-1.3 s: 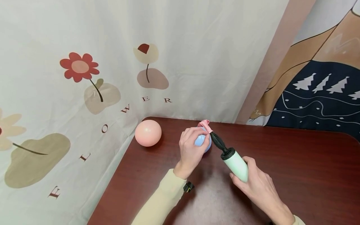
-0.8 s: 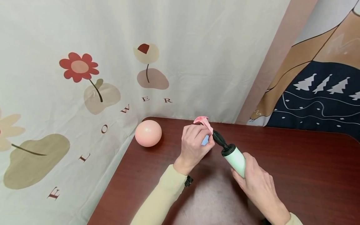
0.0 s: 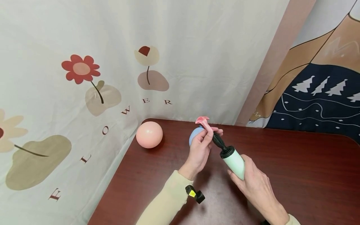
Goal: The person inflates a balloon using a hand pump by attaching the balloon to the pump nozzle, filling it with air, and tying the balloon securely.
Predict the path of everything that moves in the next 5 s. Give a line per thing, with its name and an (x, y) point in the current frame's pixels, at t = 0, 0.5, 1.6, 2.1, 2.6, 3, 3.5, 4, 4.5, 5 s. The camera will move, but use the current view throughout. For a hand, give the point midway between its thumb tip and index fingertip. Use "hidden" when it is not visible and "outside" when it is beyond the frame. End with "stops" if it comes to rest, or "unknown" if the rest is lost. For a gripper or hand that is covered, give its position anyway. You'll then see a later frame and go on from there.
pink balloon: (203, 122) (197, 122) (159, 114) (175, 116) (161, 115) (172, 118) (151, 115) (173, 113) (177, 113) (179, 99)
mint green hand pump: (235, 162) (230, 163) (225, 177) (213, 161) (221, 176) (212, 162) (223, 176) (220, 170) (214, 163) (226, 178)
left hand: (210, 129) (204, 132) (172, 125) (187, 130) (174, 127) (187, 133) (166, 124) (186, 130) (189, 128) (192, 118)
right hand: (230, 166) (226, 167) (222, 182) (213, 170) (219, 183) (210, 170) (226, 188) (220, 181) (213, 175) (222, 189)

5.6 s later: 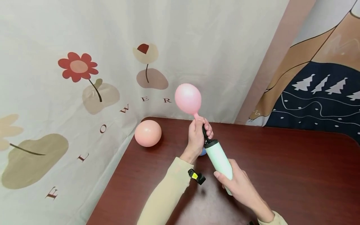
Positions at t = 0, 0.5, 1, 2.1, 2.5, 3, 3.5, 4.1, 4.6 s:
pink balloon: (188, 99) (165, 95) (182, 100) (174, 103) (191, 106) (177, 107) (171, 108) (189, 108) (168, 106)
mint green hand pump: (218, 157) (224, 173) (222, 169) (222, 179) (220, 165) (218, 169) (223, 179) (219, 165) (219, 172)
left hand: (200, 123) (183, 114) (196, 123) (188, 122) (202, 130) (191, 127) (188, 127) (202, 132) (185, 125)
right hand: (214, 169) (223, 184) (218, 179) (220, 192) (216, 179) (215, 180) (221, 189) (215, 175) (218, 182)

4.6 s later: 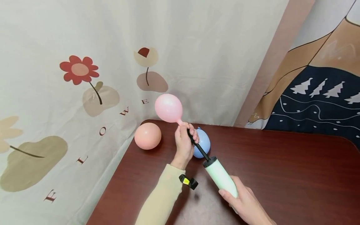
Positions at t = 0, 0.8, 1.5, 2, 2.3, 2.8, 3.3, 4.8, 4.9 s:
pink balloon: (168, 108) (181, 113) (163, 107) (179, 112) (177, 110) (168, 107) (169, 107) (175, 117) (175, 114)
mint green hand pump: (218, 174) (216, 167) (222, 179) (215, 169) (212, 164) (217, 175) (222, 183) (214, 171) (214, 170)
left hand: (184, 127) (196, 135) (178, 124) (194, 135) (193, 132) (183, 127) (185, 129) (193, 138) (192, 137)
right hand: (217, 185) (213, 177) (221, 191) (213, 179) (211, 175) (216, 185) (220, 192) (211, 179) (211, 179)

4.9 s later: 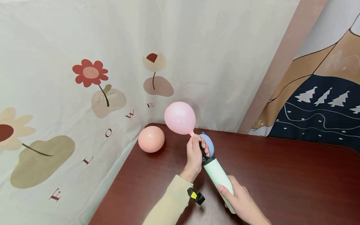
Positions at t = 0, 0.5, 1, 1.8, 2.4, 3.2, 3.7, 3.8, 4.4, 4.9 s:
pink balloon: (180, 117) (162, 113) (178, 120) (164, 112) (175, 119) (182, 120) (164, 113) (166, 112) (171, 115) (182, 118)
mint green hand pump: (217, 174) (226, 189) (222, 183) (222, 187) (222, 186) (219, 176) (223, 185) (222, 186) (252, 180) (284, 175)
left hand: (196, 141) (179, 130) (195, 142) (180, 131) (191, 140) (196, 140) (183, 132) (181, 131) (187, 134) (194, 142)
right hand: (215, 184) (226, 199) (220, 191) (222, 196) (220, 195) (217, 185) (222, 194) (223, 195) (251, 187) (287, 182)

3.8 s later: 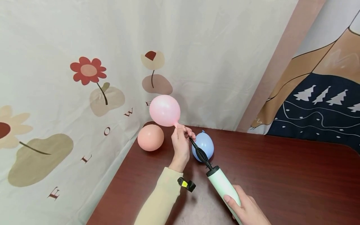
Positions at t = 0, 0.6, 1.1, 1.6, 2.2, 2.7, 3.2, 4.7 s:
pink balloon: (165, 111) (169, 114) (181, 117) (184, 119) (187, 121) (190, 122) (194, 123) (212, 132)
mint green hand pump: (221, 184) (250, 178) (282, 173) (295, 173) (296, 175) (294, 175) (289, 175) (292, 179)
left hand: (180, 130) (186, 132) (193, 140) (196, 143) (198, 144) (199, 145) (203, 148) (218, 162)
right hand: (221, 193) (249, 185) (285, 180) (299, 183) (300, 185) (297, 185) (286, 172) (211, 156)

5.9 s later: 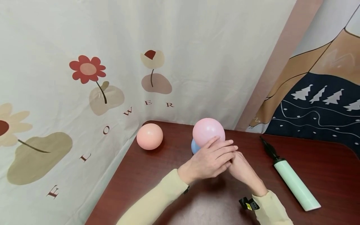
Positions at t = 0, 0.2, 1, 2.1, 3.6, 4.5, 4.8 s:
pink balloon: (209, 133) (209, 136) (196, 144) (189, 135) (215, 177) (214, 152) (217, 153)
left hand: (228, 157) (228, 158) (215, 157) (204, 146) (235, 167) (223, 133) (228, 137)

